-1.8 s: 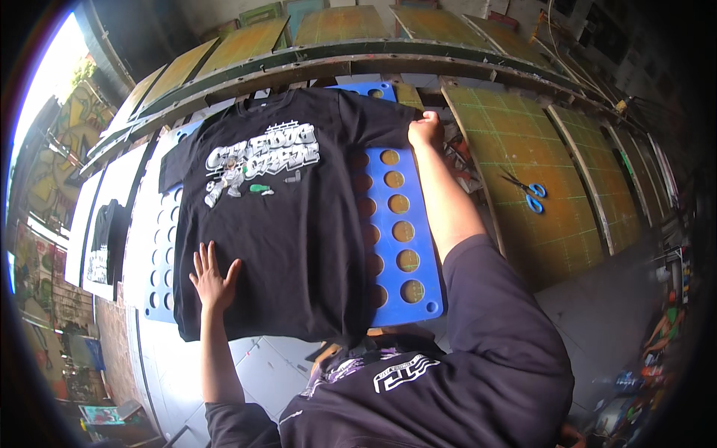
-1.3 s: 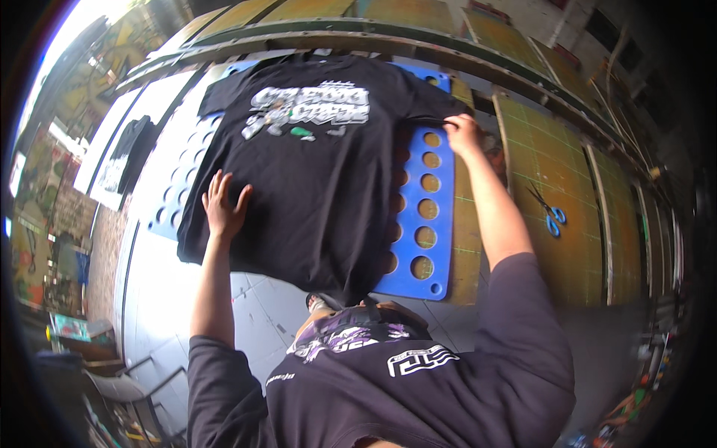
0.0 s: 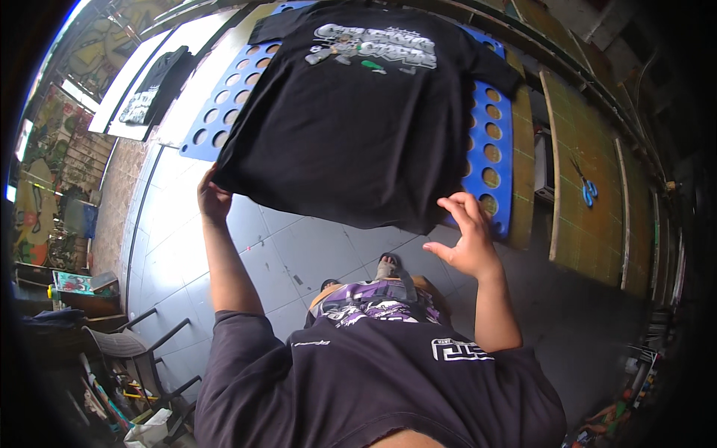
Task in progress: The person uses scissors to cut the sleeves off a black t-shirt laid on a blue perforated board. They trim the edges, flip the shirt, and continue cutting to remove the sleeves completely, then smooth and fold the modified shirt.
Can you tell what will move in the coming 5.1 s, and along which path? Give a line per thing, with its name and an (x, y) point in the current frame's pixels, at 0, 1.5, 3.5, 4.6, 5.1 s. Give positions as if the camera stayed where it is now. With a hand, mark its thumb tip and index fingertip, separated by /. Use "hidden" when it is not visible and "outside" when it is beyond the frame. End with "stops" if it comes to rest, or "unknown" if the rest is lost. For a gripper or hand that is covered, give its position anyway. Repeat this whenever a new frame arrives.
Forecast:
black printed t-shirt: (356, 106) (343, 97) (365, 94) (365, 107) (361, 101)
left hand: (212, 172)/(217, 163) (230, 186)/(226, 172) (384, 155)/(339, 133) (340, 116)/(323, 97) (298, 109)/(283, 80)
right hand: (432, 237)/(443, 203) (426, 259)/(437, 255) (475, 79)/(486, 64) (466, 79)/(469, 50) (446, 104)/(454, 83)

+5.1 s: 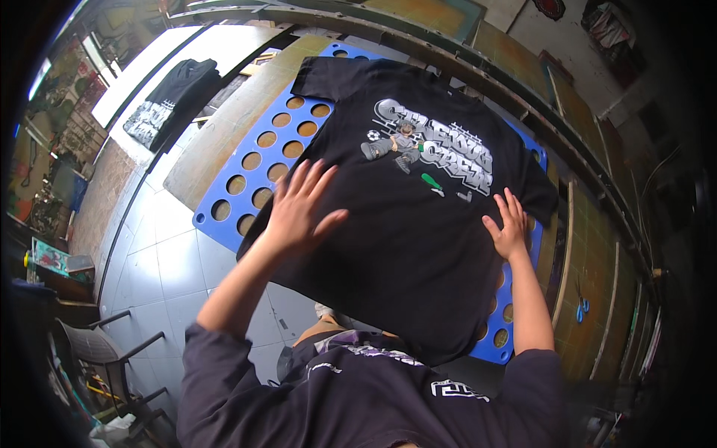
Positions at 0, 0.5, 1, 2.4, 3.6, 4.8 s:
black printed t-shirt: (403, 202) (398, 199) (402, 200) (418, 225) (406, 213) (400, 192)
left hand: (345, 218)/(330, 169) (333, 175)/(318, 137) (238, 234)/(198, 222) (219, 204)/(221, 191) (242, 210)/(229, 194) (305, 83)/(285, 81)
right hand: (484, 219)/(496, 197) (487, 214)/(497, 195) (477, 322)/(471, 330) (506, 330)/(503, 324) (474, 335)/(499, 318) (477, 218)/(496, 206)

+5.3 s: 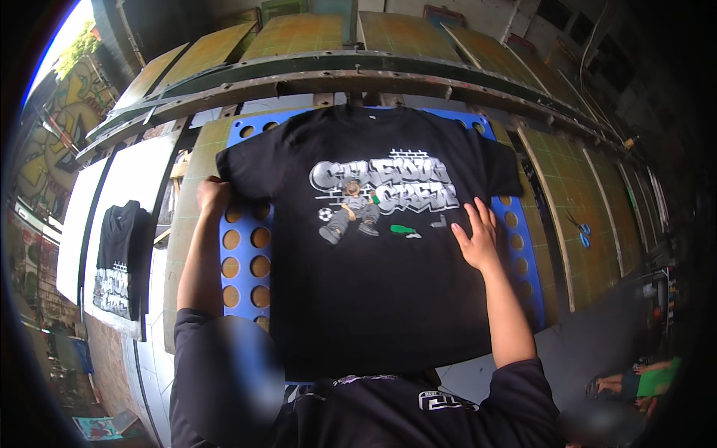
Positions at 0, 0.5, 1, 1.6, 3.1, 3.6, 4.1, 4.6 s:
black printed t-shirt: (379, 235) (377, 236) (381, 239) (391, 241) (395, 233) stops
left hand: (226, 184)/(221, 183) (226, 166)/(227, 169) (293, 135)/(294, 131) (332, 181)/(306, 159) (447, 166)/(438, 139) (456, 132)/(437, 132) (432, 105)/(430, 106) (431, 139)/(411, 134)
right hand: (456, 226)/(468, 205) (458, 227)/(470, 205) (458, 227)/(470, 206) (474, 204)/(483, 195) (465, 142)/(465, 133) (467, 189)/(469, 181) (471, 181)/(472, 174) (467, 197)/(469, 185)

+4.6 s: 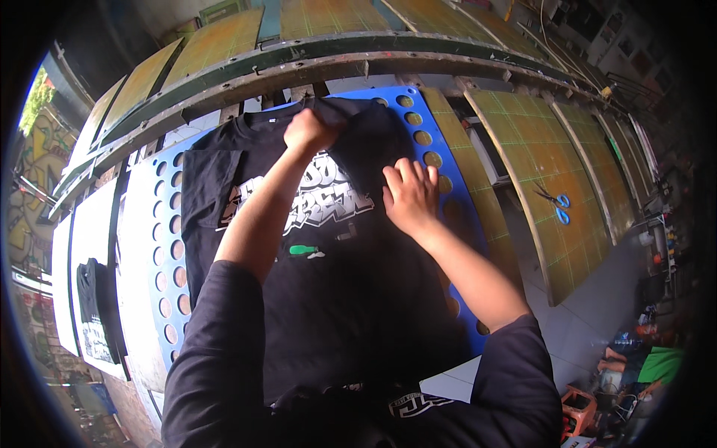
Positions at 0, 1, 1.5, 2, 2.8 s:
black printed t-shirt: (319, 237) (307, 246) (306, 247) (298, 257) (298, 257)
blue perforated folding board: (314, 233) (314, 233) (314, 233) (300, 243) (283, 252)
left hand: (340, 126)/(318, 125) (302, 186)/(264, 162) (219, 226)/(191, 197) (178, 377)/(178, 373) (161, 397)/(154, 382)
right hand: (390, 188)/(387, 174) (384, 186)/(382, 184) (398, 190)/(398, 162) (461, 211)/(467, 188) (453, 213)/(462, 188)

